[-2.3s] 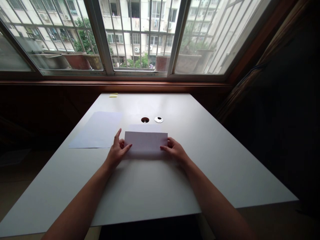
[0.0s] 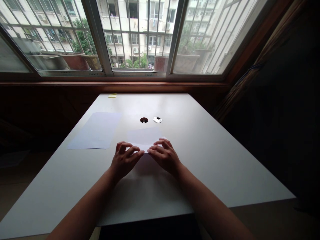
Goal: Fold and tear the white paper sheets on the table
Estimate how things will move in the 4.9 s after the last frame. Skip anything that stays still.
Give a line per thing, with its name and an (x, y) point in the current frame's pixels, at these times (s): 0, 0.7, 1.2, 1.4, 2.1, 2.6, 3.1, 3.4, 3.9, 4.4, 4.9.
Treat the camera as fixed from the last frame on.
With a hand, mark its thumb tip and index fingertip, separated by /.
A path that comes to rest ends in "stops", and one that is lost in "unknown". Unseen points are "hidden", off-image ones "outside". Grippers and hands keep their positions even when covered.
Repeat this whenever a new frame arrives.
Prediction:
white paper sheet: (145, 141) (146, 141) (139, 137) (138, 136) (143, 140) (147, 138) (150, 135) (146, 139) (144, 140) (134, 135) (142, 139)
left hand: (140, 154)/(144, 152) (141, 155)/(146, 154) (132, 149)/(136, 147) (130, 147)/(134, 145) (143, 156)/(147, 155) (137, 152)/(139, 151) (131, 147)/(133, 144) (141, 154)/(145, 152) (141, 154)/(145, 153) (130, 148)/(134, 146) (139, 153)/(143, 152)
right hand: (152, 153)/(148, 153) (151, 155)/(145, 155) (161, 148)/(157, 146) (166, 145)/(162, 142) (152, 155)/(148, 154) (158, 148)/(155, 147) (161, 146)/(159, 144) (154, 152)/(150, 151) (152, 154)/(149, 153) (170, 142)/(168, 142) (155, 151)/(152, 151)

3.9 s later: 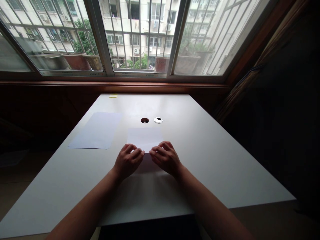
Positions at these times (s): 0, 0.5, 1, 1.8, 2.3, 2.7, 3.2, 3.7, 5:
white paper sheet: (145, 140) (135, 136) (143, 139) (149, 136) (151, 134) (145, 139) (144, 139) (135, 136) (148, 136)
left hand: (142, 155)/(145, 153) (131, 148)/(134, 146) (140, 153)/(143, 152) (133, 150)/(136, 149) (130, 148)/(134, 143) (140, 153)/(143, 152) (141, 154)/(144, 153) (131, 149)/(134, 149) (131, 149)/(133, 142)
right hand: (153, 155)/(150, 154) (171, 142)/(169, 142) (156, 152)/(153, 151) (164, 146)/(160, 145) (165, 145)/(162, 144) (156, 151)/(153, 150) (154, 154)/(151, 153) (168, 144)/(166, 143) (165, 144)/(162, 142)

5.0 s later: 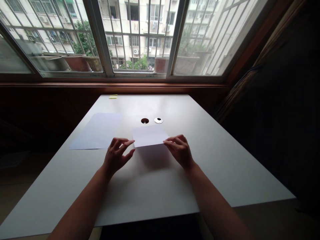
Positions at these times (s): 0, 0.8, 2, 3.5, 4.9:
white paper sheet: (150, 136) (146, 140) (137, 135) (148, 140) (137, 154)
left hand: (133, 149)/(135, 142) (142, 155)/(146, 153) (129, 147)/(132, 145) (127, 147)/(130, 144) (136, 151)/(139, 138)
right hand: (166, 144)/(163, 142) (155, 155)/(151, 153) (171, 143)/(169, 141) (161, 151)/(157, 150) (157, 153)/(151, 148)

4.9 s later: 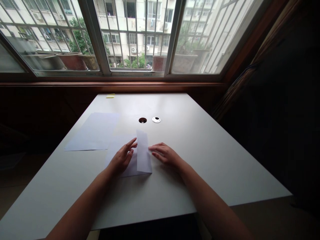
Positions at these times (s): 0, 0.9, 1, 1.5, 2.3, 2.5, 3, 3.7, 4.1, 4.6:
white paper sheet: (134, 155) (141, 165) (141, 166) (140, 159) stops
left hand: (133, 152)/(136, 139) (152, 156)/(159, 148) (152, 157)/(160, 151) (143, 141)/(146, 135) stops
right hand: (154, 154)/(149, 149) (161, 131)/(161, 126) (159, 132)/(160, 126) (160, 134)/(159, 126) (158, 130)/(155, 126) stops

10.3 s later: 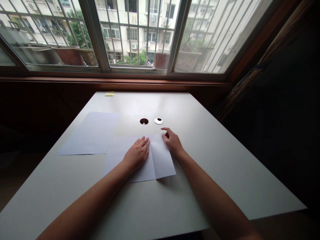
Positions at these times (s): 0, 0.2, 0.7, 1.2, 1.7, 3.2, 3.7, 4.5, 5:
left hand: (149, 149)/(152, 141) (149, 149)/(152, 141) (149, 149)/(152, 142) (148, 151)/(152, 148) (148, 152)/(152, 148) (151, 155)/(153, 146) (150, 155)/(153, 146) (150, 154)/(154, 150) (150, 154)/(155, 150)
right hand: (164, 135)/(161, 130) (165, 137)/(162, 130) (166, 137)/(164, 132) (165, 139)/(165, 133) (167, 143)/(165, 137) (168, 143)/(166, 136) (169, 145)/(168, 138) (168, 143)/(167, 137) (170, 146)/(168, 139)

